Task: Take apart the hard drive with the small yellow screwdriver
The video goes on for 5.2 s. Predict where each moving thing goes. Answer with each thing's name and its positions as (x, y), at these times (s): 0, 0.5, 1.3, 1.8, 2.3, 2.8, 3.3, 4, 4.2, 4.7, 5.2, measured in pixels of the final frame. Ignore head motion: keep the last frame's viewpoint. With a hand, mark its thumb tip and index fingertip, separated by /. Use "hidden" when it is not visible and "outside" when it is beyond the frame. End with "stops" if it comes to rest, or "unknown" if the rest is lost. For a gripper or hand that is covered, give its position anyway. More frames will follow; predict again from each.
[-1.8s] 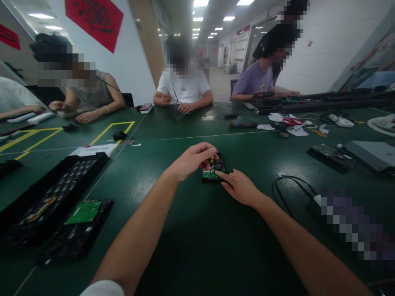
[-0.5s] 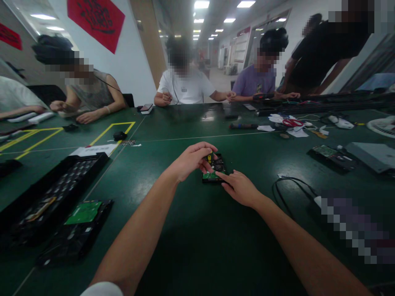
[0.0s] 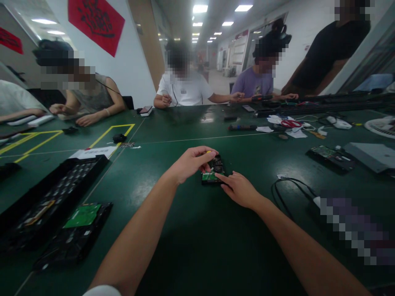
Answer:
left hand: (216, 154)/(218, 156) (213, 152)/(215, 155) (215, 152)/(215, 155) (214, 154)/(213, 154) (213, 154)/(216, 156) (214, 153)/(218, 155) (211, 154)/(215, 154) (203, 157)/(215, 150) (208, 161)/(216, 151) (212, 161)/(209, 148) (210, 163)/(208, 147)

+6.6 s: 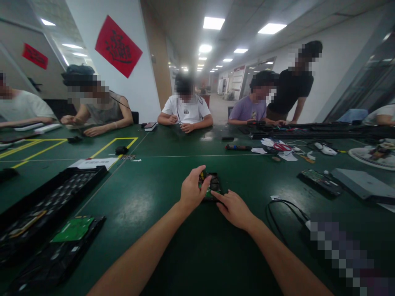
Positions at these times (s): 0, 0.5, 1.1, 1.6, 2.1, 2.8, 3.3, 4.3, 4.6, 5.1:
small yellow and black screwdriver: (202, 177) (208, 175) (201, 175) (202, 175) (202, 182) (203, 177) (202, 177) (196, 175) stops
left hand: (208, 178)/(205, 166) (205, 176)/(209, 166) (209, 179)/(202, 167) (208, 179)/(201, 167) (207, 188)/(201, 176) (205, 185)/(201, 170) (207, 185)/(200, 168) (205, 183)/(195, 166) (201, 181)/(191, 166) (201, 182)/(196, 166)

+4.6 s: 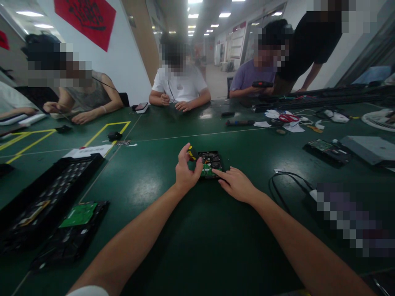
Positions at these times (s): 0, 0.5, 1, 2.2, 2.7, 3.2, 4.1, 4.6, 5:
small yellow and black screwdriver: (192, 154) (195, 153) (194, 153) (208, 156) (208, 157) (204, 151) (204, 152) (205, 152) (207, 152)
left hand: (200, 160)/(188, 144) (200, 160)/(193, 144) (197, 159)/(192, 146) (214, 147)/(214, 147) (213, 146)/(214, 147) (209, 142)/(210, 143) (209, 141)/(209, 142) (209, 141)/(209, 143) (211, 144)/(213, 143)

